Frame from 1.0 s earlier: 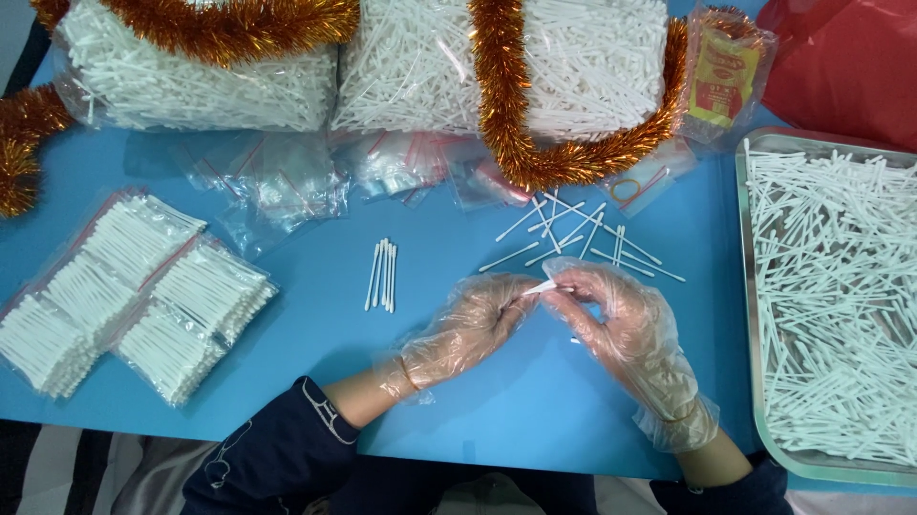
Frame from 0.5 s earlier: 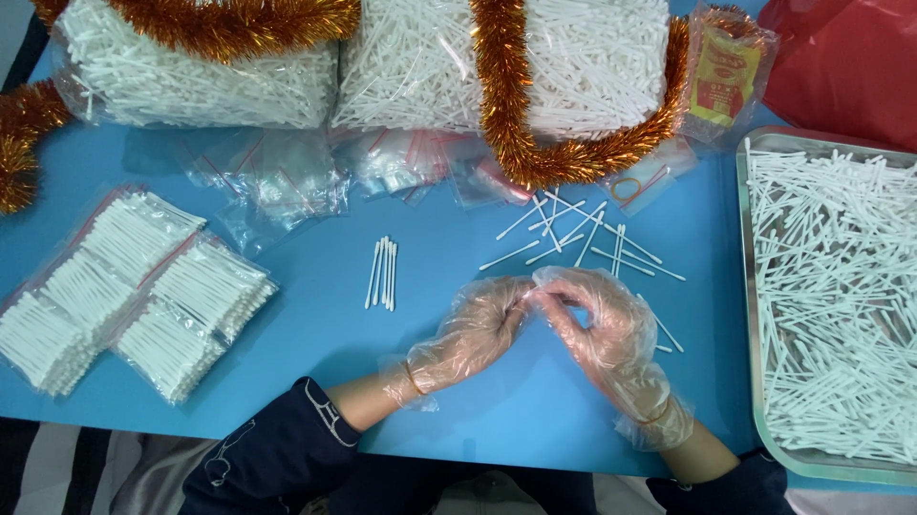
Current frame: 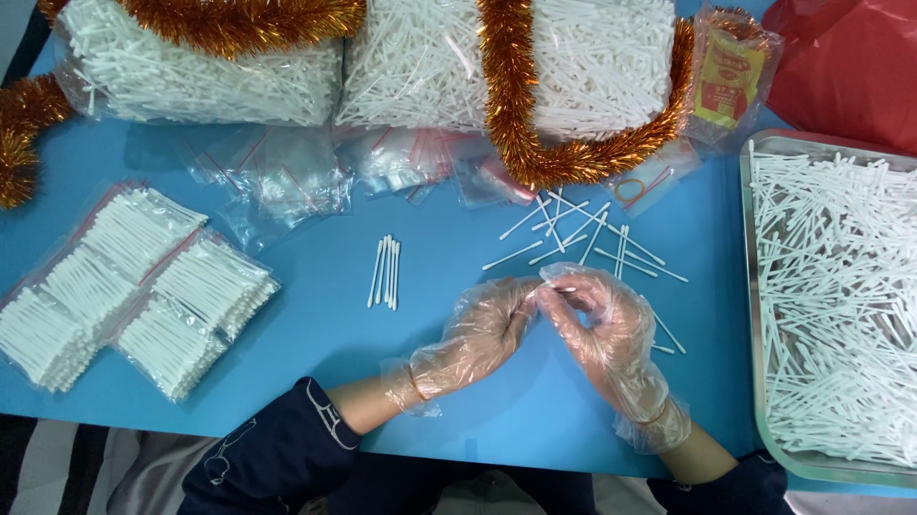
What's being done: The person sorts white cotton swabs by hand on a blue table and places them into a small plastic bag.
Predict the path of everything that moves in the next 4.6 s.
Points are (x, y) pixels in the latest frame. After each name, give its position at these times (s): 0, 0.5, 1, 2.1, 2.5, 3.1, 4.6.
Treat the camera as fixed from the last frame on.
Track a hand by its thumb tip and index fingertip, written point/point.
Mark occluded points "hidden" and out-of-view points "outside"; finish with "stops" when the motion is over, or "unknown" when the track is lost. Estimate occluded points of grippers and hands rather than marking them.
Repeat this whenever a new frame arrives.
small bunch of white cotton swabs: (546, 288) (534, 281) (543, 252) (525, 302) (517, 323) (405, 283) (393, 272)
left hand: (540, 295)/(550, 302) (533, 288)/(547, 290) (525, 261)/(546, 265) (539, 328)/(543, 332) (505, 343)/(506, 368) (333, 329)/(326, 277) (521, 280)/(499, 237)
right hand: (543, 291)/(556, 278) (558, 294)/(562, 288) (582, 300)/(578, 288) (529, 321)/(512, 299) (520, 319)/(505, 309) (376, 257)/(367, 249) (589, 274)/(568, 227)

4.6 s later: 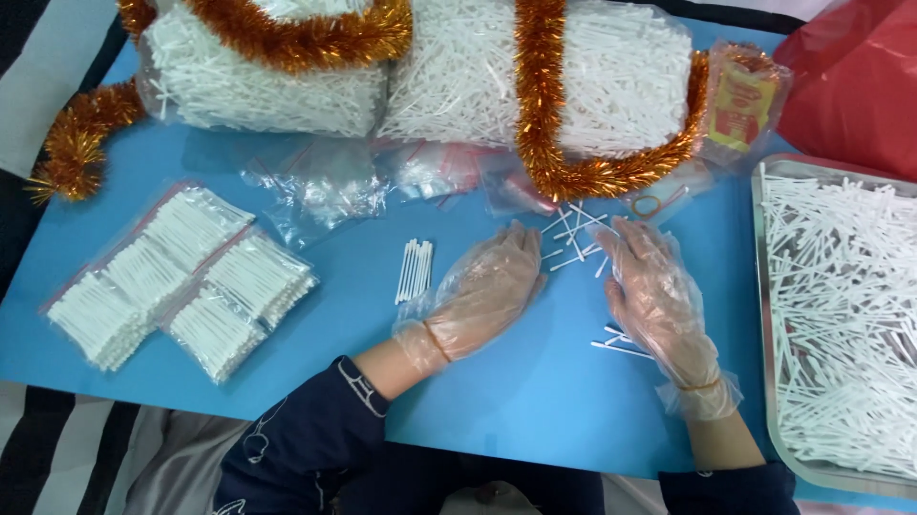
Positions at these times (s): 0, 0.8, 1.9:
left hand: (550, 279)/(531, 239) (523, 253)/(520, 265) (554, 259)/(551, 266)
right hand: (612, 278)/(595, 232) (614, 285)/(602, 269) (599, 293)/(599, 287)

